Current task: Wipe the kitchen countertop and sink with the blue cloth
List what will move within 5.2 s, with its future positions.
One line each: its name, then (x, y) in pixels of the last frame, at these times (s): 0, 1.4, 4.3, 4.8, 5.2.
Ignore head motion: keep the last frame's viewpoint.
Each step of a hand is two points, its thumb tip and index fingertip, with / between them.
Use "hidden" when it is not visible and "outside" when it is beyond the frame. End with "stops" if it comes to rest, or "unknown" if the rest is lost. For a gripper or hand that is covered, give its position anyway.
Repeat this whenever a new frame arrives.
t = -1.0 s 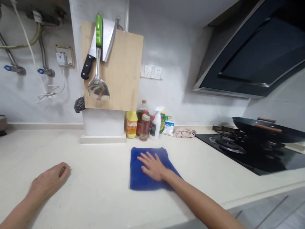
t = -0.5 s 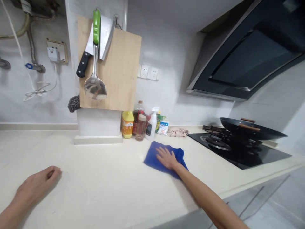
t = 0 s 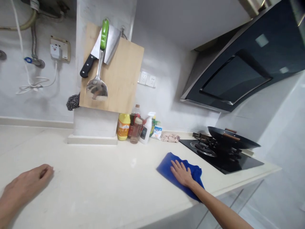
blue cloth: (181, 174) (86, 169) (193, 167) (193, 178) (172, 179)
right hand: (172, 168)/(172, 162) (68, 168)/(74, 157) (183, 161)/(185, 157) (180, 169)/(181, 164) (159, 175)/(159, 166)

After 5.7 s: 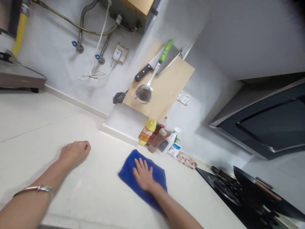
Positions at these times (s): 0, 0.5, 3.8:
blue cloth: (143, 178) (115, 159) (210, 189)
left hand: (88, 147)/(88, 152) (81, 141)/(82, 145) unknown
right hand: (133, 168)/(135, 160) (102, 149)/(108, 143) (199, 176)/(202, 177)

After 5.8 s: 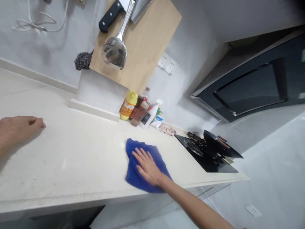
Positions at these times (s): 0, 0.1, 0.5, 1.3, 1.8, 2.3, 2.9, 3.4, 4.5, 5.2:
blue cloth: (147, 167) (147, 167) (156, 162) (128, 150) (70, 148) (113, 138) (147, 157) (137, 176) (122, 140) (157, 160)
right hand: (137, 167)/(133, 153) (137, 168)/(133, 154) (150, 162)/(145, 151) (117, 150)/(116, 138) (52, 146)/(57, 131) (105, 133)/(106, 126) (139, 151)/(139, 143) (125, 178)/(123, 161) (116, 136)/(115, 130) (149, 155)/(149, 148)

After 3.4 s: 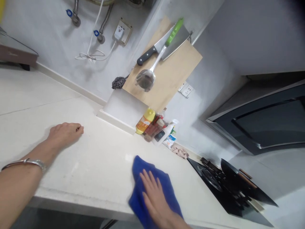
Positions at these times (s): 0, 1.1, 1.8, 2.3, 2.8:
blue cloth: (153, 194) (138, 153) (170, 182) (140, 189) (84, 156)
left hand: (82, 128)/(80, 135) (83, 128)/(81, 132) (83, 129)/(81, 133) (83, 130)/(81, 136) (72, 114)/(79, 119)
right hand: (142, 192)/(140, 174) (133, 147)/(132, 141) (163, 174)/(162, 166) (129, 193)/(125, 173) (73, 152)/(72, 137)

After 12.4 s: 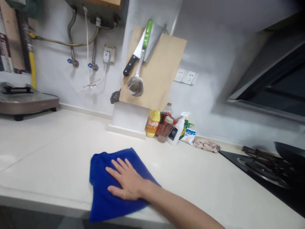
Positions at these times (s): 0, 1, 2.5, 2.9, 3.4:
blue cloth: (120, 183) (226, 198) (134, 164) (150, 163) (168, 163)
right hand: (107, 192)/(106, 168) (209, 188)/(208, 177) (138, 177)/(142, 162) (161, 184)/(162, 167) (186, 180)/(183, 166)

